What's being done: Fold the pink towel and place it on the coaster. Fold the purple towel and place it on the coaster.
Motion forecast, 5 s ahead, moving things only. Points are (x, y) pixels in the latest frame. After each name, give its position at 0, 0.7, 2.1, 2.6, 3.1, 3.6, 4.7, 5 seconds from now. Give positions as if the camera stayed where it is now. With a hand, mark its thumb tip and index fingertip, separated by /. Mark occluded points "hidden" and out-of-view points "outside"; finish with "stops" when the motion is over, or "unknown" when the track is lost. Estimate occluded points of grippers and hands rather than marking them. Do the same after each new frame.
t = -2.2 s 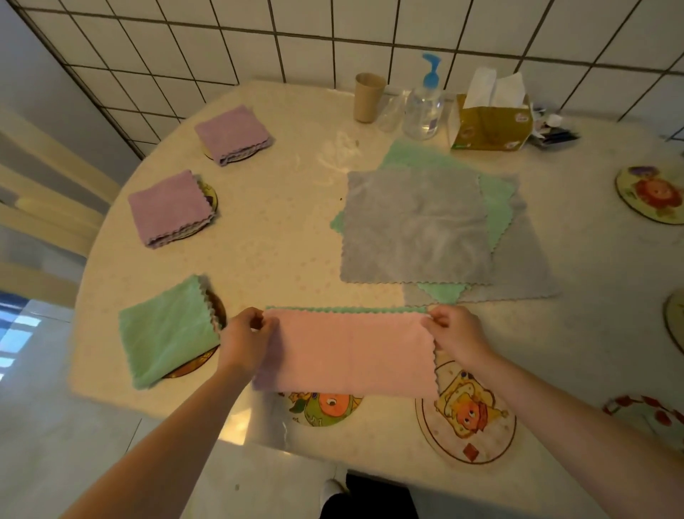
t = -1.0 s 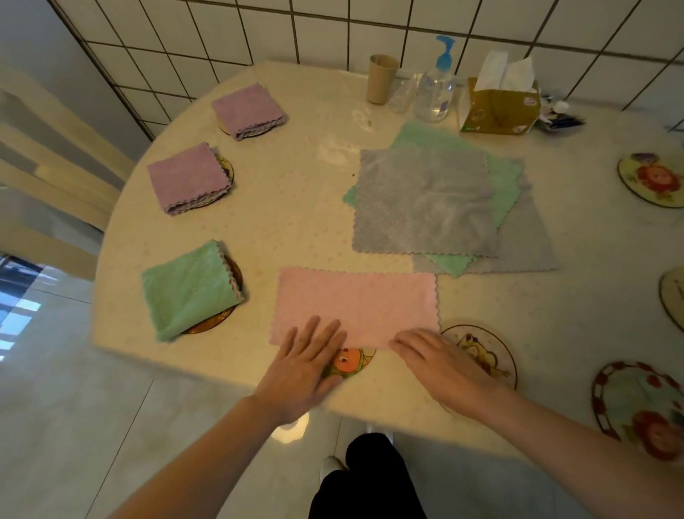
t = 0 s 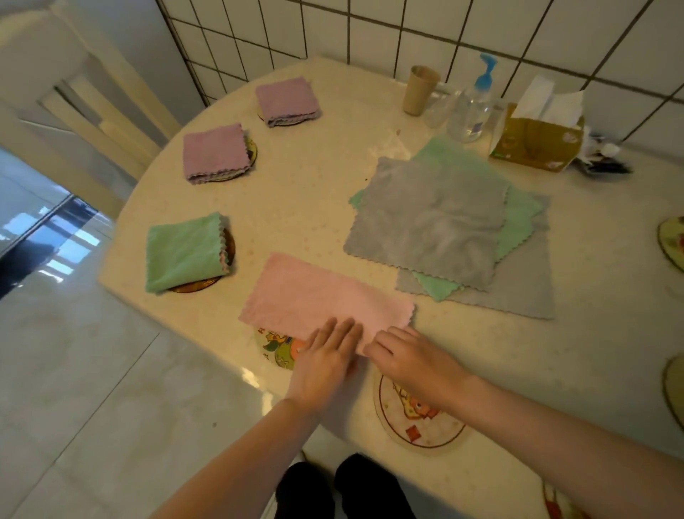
pink and green towel: (324, 304) (320, 335) (297, 308) (300, 318) (304, 326) (313, 332) stops
purple and grey towel: (427, 223) (427, 223) (427, 223) (427, 223) (427, 223) (428, 217) (462, 243) (469, 360)
left hand: (359, 364)/(358, 339) (320, 368)/(336, 350) (254, 295)/(246, 298) (252, 296)/(253, 291) (252, 305)/(250, 296) (376, 265)/(382, 260) (384, 283)/(399, 262) (403, 435)/(407, 415)
right hand: (390, 363)/(369, 355) (396, 347)/(354, 342) (322, 296)/(343, 294) (332, 306)/(339, 307) (346, 325)/(353, 320) (460, 302)/(463, 283) (543, 289)/(536, 290) (578, 447)/(554, 440)

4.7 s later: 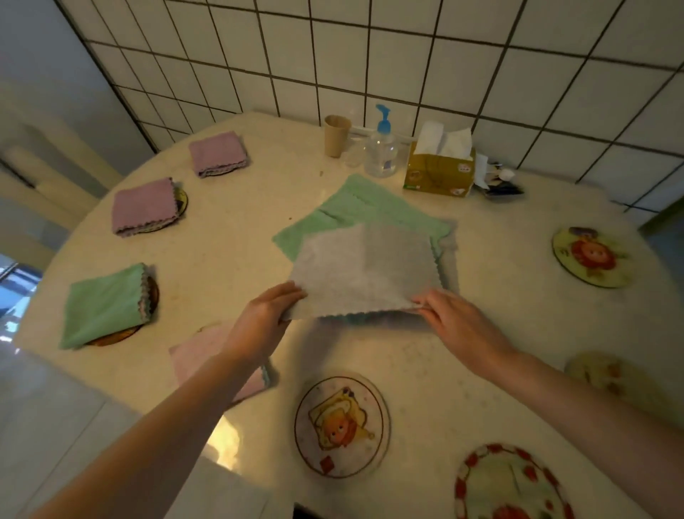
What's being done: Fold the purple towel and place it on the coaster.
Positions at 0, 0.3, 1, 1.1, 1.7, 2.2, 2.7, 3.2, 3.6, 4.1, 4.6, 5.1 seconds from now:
purple and grey towel: (366, 271) (379, 385) (383, 386) (381, 383) (378, 379) (377, 378) (379, 381) (380, 382) (408, 468) (389, 459) (368, 430) (367, 429)
left hand: (288, 317)/(301, 295) (306, 469)/(317, 447) (311, 372)/(304, 384) (311, 368)/(308, 380) (307, 359)/(304, 372) (387, 459)/(390, 416) (328, 465)/(323, 420) (406, 451)/(401, 404) outside/(439, 491) (379, 509)/(392, 487) (332, 444)/(338, 466) (336, 432)/(312, 418)
right hand: (418, 308)/(420, 309) (474, 459)/(450, 455) (453, 356)/(454, 359) (449, 345)/(444, 345) (441, 335)/(446, 339) (448, 449)/(419, 416) (442, 441)/(428, 413) (458, 440)/(429, 423) (482, 495)/(449, 478) (457, 513)/(418, 471) (402, 414)/(418, 429) (388, 413)/(403, 384)

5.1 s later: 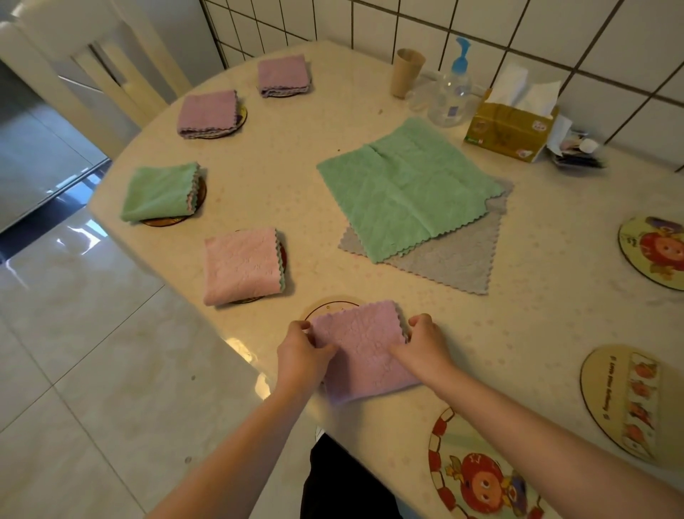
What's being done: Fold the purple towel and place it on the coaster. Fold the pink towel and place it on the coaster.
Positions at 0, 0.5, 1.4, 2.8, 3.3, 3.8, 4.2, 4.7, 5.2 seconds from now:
purple and grey towel: (363, 351) (349, 347) (341, 342) stops
pink and green towel: (407, 187) (407, 187) (404, 181) (521, 299) (549, 434) (524, 398) (514, 385) (524, 381) (519, 380)
left hand: (334, 344)/(315, 326) (317, 334)/(306, 327) (346, 232)/(363, 229) (441, 339)/(442, 327) (478, 515)/(464, 506) (449, 362)/(449, 381) (445, 333)/(439, 345) (463, 343)/(453, 323) (504, 460)/(502, 406)
right hand: (387, 342)/(409, 323) (372, 330)/(374, 333) (368, 254)/(375, 245) (640, 366)/(640, 373) outside (644, 383)/(635, 378) (621, 355)/(617, 355) (641, 349)/(642, 352) (641, 475)/(588, 424)

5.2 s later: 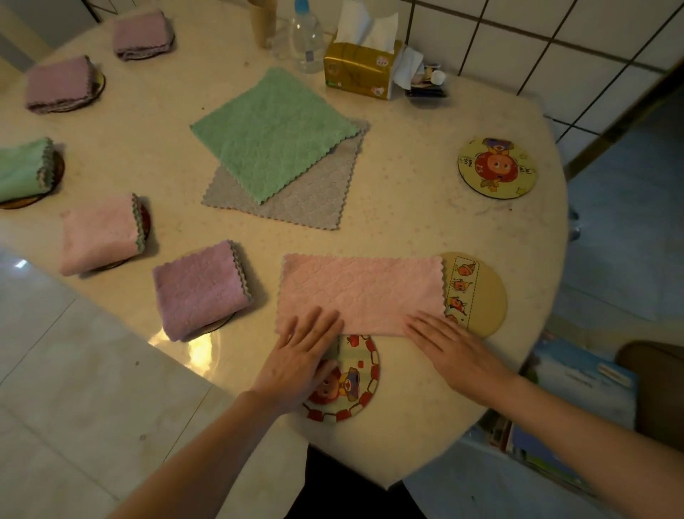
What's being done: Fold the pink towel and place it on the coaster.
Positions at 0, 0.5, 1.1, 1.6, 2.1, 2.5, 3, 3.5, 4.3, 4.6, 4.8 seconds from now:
pink and green towel: (361, 294) (361, 292) (360, 292) (378, 336) (366, 389) (360, 349) (359, 337) (356, 337) (354, 332) (329, 368) (327, 367)
left hand: (338, 359)/(338, 317) (302, 348)/(296, 312) (309, 343)/(295, 310) (410, 389)/(419, 359) (348, 454)/(372, 421) (349, 358)/(332, 391) (328, 331)/(329, 328) (319, 331)/(309, 330) (326, 330)/(321, 333) (295, 386)/(289, 382) (292, 384)/(288, 379)
right hand: (451, 351)/(411, 319) (439, 338)/(417, 319) (437, 335)/(423, 328) (430, 414)/(413, 406) (434, 417)/(398, 402) (397, 392)/(389, 368) (392, 325)/(399, 334) (375, 340)/(404, 328) (375, 337)/(382, 339) (362, 367)/(364, 357) (360, 366)/(364, 352)

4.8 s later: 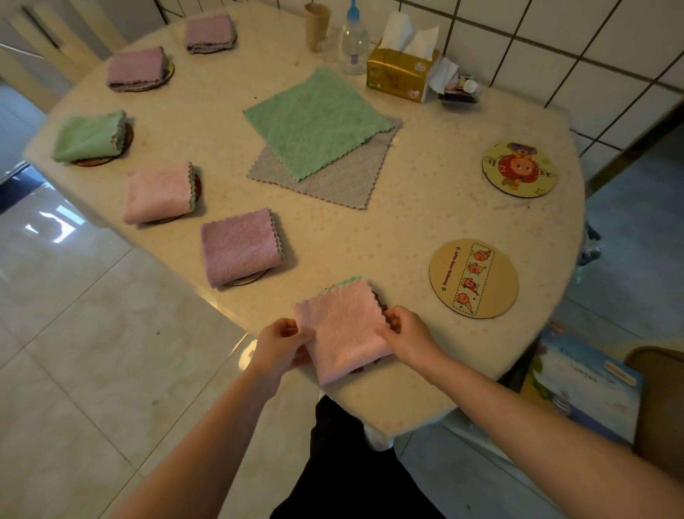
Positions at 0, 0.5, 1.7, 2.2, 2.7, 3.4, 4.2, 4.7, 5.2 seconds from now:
pink and green towel: (343, 331) (360, 314) stops
pink and green towel: (315, 121) (315, 121) (309, 95) (342, 113) (447, 201) (465, 255) (447, 252) (450, 243) (444, 249)
left hand: (313, 332)/(309, 329) (286, 282)/(283, 274) (277, 132)/(280, 116) (287, 108)/(293, 94) (396, 232)/(396, 231) (405, 267)/(398, 270) (385, 220)/(381, 231) (467, 278)/(469, 252) (413, 298)/(418, 267)
right hand: (376, 325)/(380, 315) (393, 281)/(397, 274) (299, 100)/(301, 105) (394, 109)/(395, 101) (528, 228)/(515, 212) (546, 252)/(550, 254) (511, 206)/(512, 214) (506, 245)/(490, 232) (544, 296)/(504, 266)

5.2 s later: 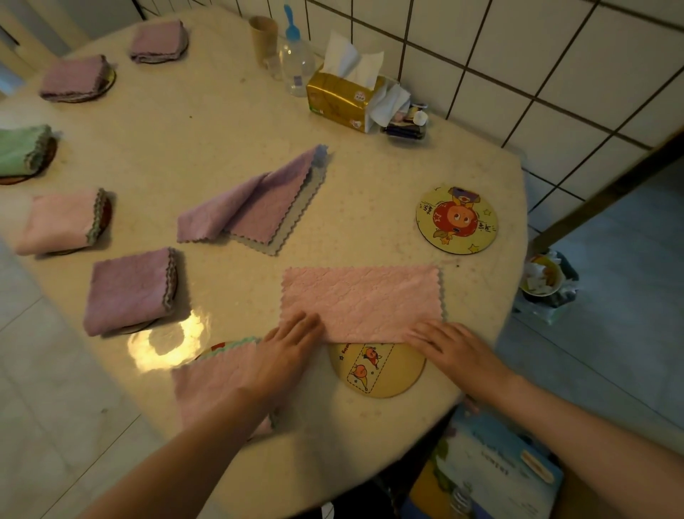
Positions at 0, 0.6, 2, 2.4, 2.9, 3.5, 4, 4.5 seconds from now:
pink and green towel: (361, 304) (361, 304) (321, 324) (306, 307) (304, 306) (308, 309) (305, 300) (388, 346)
left hand: (309, 363)/(320, 328) (283, 363)/(307, 329) (304, 353)/(311, 355) (284, 326)/(285, 338) (275, 317)/(260, 301) (278, 298)/(263, 291) (278, 294)/(268, 291) (362, 379)/(344, 363)
right hand: (455, 374)/(414, 336) (433, 338)/(413, 323) (375, 343)/(355, 325) (342, 294)/(354, 306) (332, 289)/(349, 293) (323, 299)/(352, 292) (324, 294)/(346, 298) (396, 307)/(407, 291)

